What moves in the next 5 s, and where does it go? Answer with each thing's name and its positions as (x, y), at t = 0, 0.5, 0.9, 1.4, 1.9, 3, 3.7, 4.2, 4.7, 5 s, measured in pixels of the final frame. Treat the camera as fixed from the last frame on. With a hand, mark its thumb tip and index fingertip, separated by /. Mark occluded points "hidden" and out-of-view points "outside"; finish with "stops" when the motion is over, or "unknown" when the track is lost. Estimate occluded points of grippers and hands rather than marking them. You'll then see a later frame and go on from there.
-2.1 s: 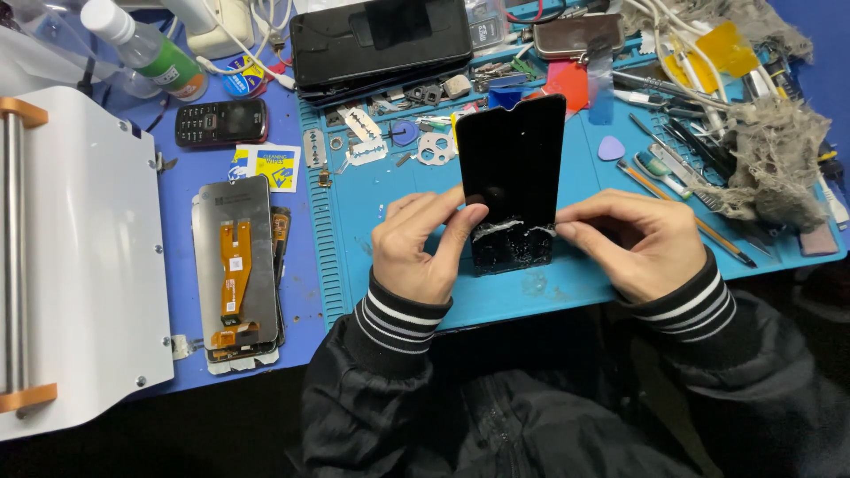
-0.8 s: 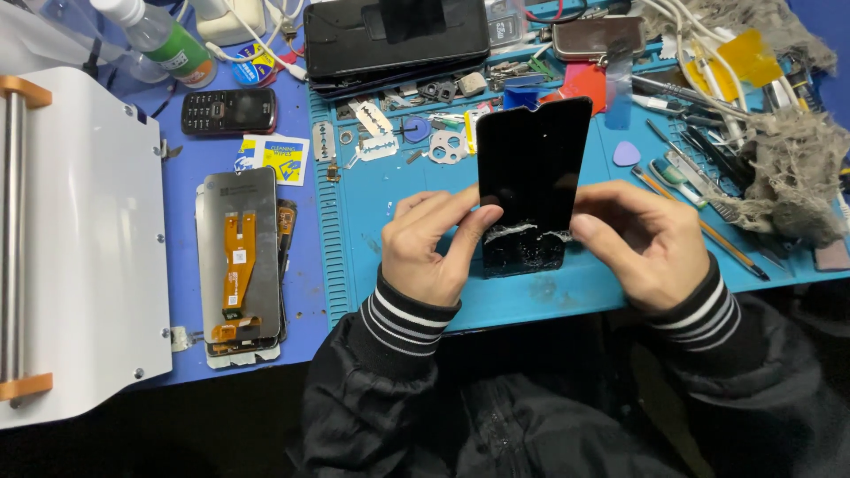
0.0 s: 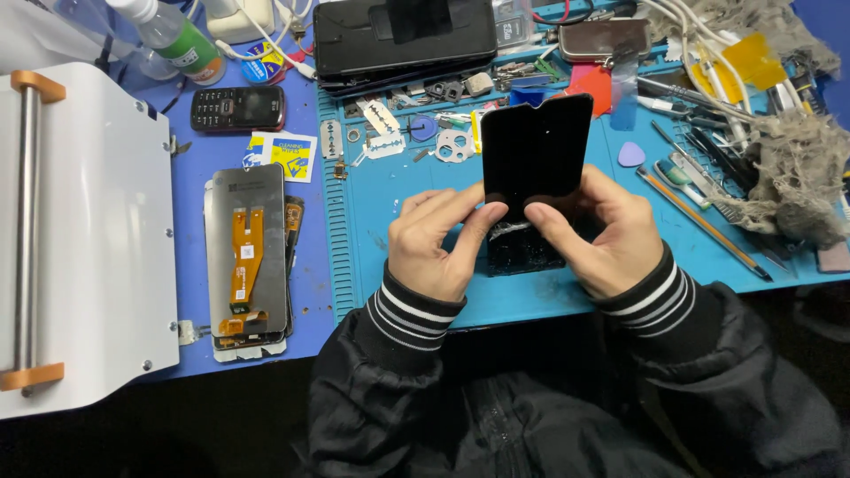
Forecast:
left hand: (498, 208)/(500, 190) (499, 209)/(500, 191) (497, 209)/(499, 196) (498, 210)/(500, 182) (497, 207)/(498, 177) (491, 204)/(496, 178) (505, 228)/(497, 231) (495, 203)/(496, 218) (494, 223)/(503, 200) (507, 218)/(506, 210)
right hand: (535, 211)/(539, 196) (539, 206)/(538, 187) (524, 254)/(536, 214) (526, 254)/(533, 217) (519, 232)/(526, 205) (533, 222)/(540, 181) (543, 205)/(543, 197) (547, 200)/(542, 187) (550, 198)/(549, 186) (546, 192)/(548, 192)

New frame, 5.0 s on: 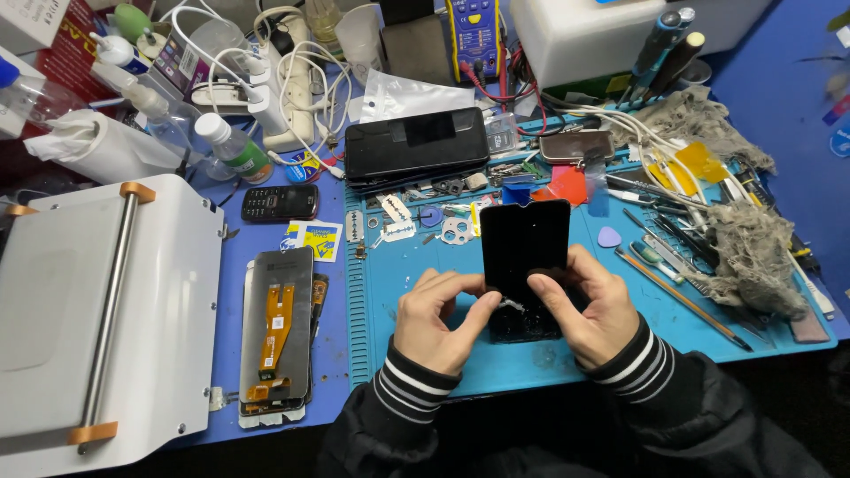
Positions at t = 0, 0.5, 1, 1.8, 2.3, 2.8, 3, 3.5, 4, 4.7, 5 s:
left hand: (497, 293)/(496, 286) (502, 298)/(497, 287) (499, 307)/(511, 283) (505, 299)/(493, 288) (502, 310)/(497, 300) (492, 303)/(488, 305) (466, 285)/(477, 290) (491, 308)/(493, 310) (487, 303)/(487, 303) (489, 311)/(488, 303) (488, 298)/(490, 298)

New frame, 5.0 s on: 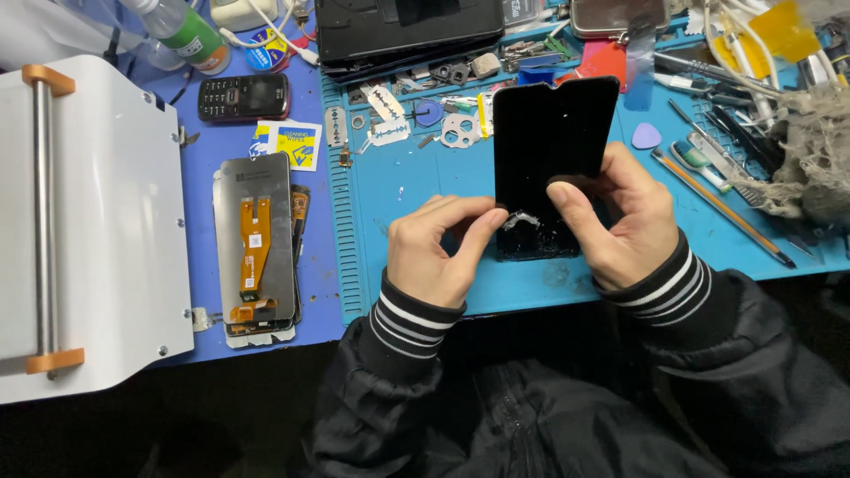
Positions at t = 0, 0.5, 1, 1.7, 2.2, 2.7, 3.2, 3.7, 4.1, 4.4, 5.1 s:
left hand: (502, 209)/(503, 209) (499, 204)/(504, 208) (504, 204)/(501, 198) (521, 201)/(516, 203) (521, 225)/(520, 208) (522, 208)/(523, 199) (521, 228)/(518, 173) (508, 225)/(511, 190) (504, 216)/(510, 195) (501, 240)/(509, 197) (502, 227)/(508, 209)

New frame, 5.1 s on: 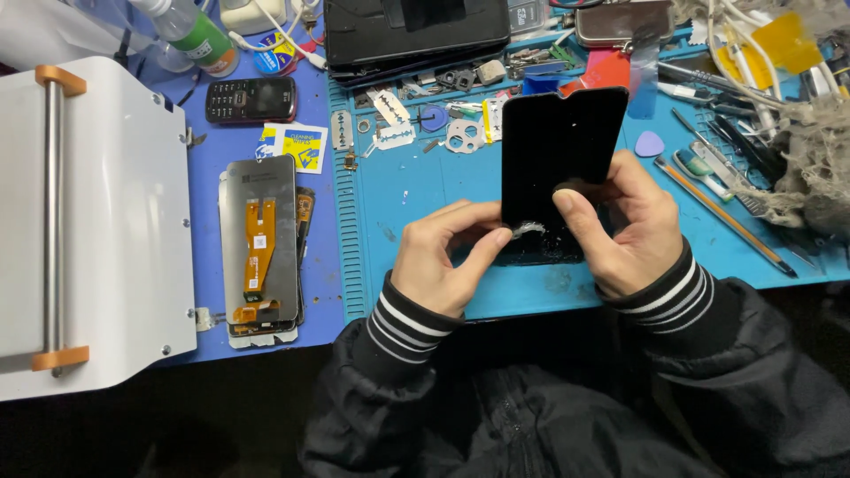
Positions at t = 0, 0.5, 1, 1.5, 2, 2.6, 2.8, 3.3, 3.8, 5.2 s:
left hand: (508, 230)/(513, 212) (506, 225)/(508, 213) (510, 214)/(513, 213) (523, 249)/(510, 211) (524, 225)/(525, 204) (541, 221)/(533, 203) (537, 230)/(535, 201) (535, 220)/(535, 191) (539, 214)/(536, 193) (524, 220)/(527, 185)

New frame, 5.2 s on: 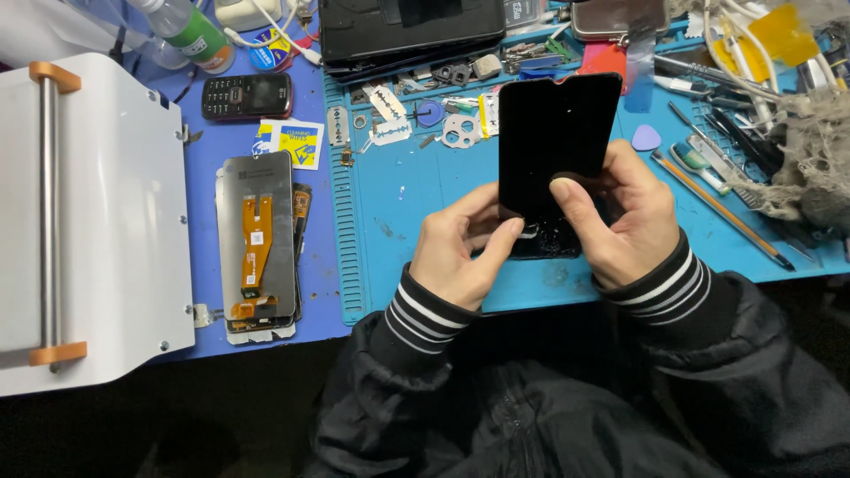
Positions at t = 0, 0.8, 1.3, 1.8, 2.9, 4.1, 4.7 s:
left hand: (521, 217)/(523, 182) (508, 221)/(506, 201) (509, 232)/(506, 211) (507, 233)/(506, 209) (520, 227)/(518, 213) stops

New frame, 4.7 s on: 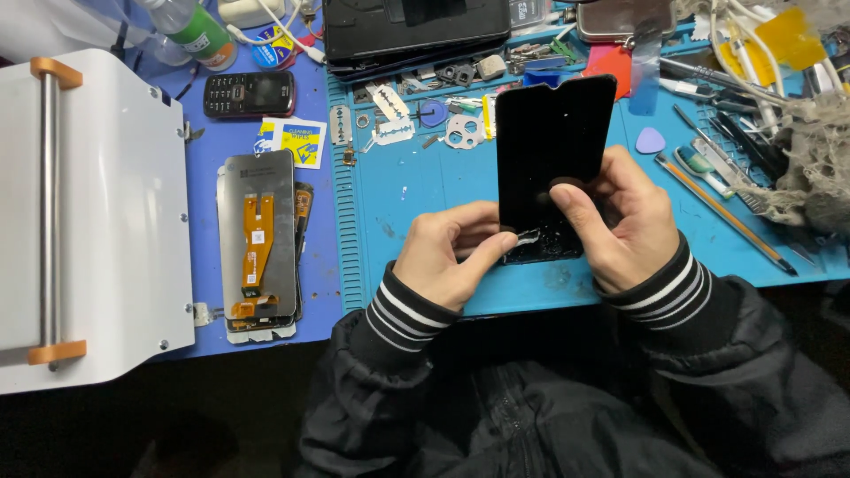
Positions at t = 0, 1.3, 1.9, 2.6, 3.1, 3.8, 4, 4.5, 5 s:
left hand: (517, 233)/(521, 215) (505, 245)/(515, 210) (526, 212)/(518, 199) (539, 212)/(525, 202) (542, 219)/(517, 207) (546, 217)/(521, 206) (544, 237)/(515, 206) (533, 228)/(520, 212) (552, 244)/(521, 198)

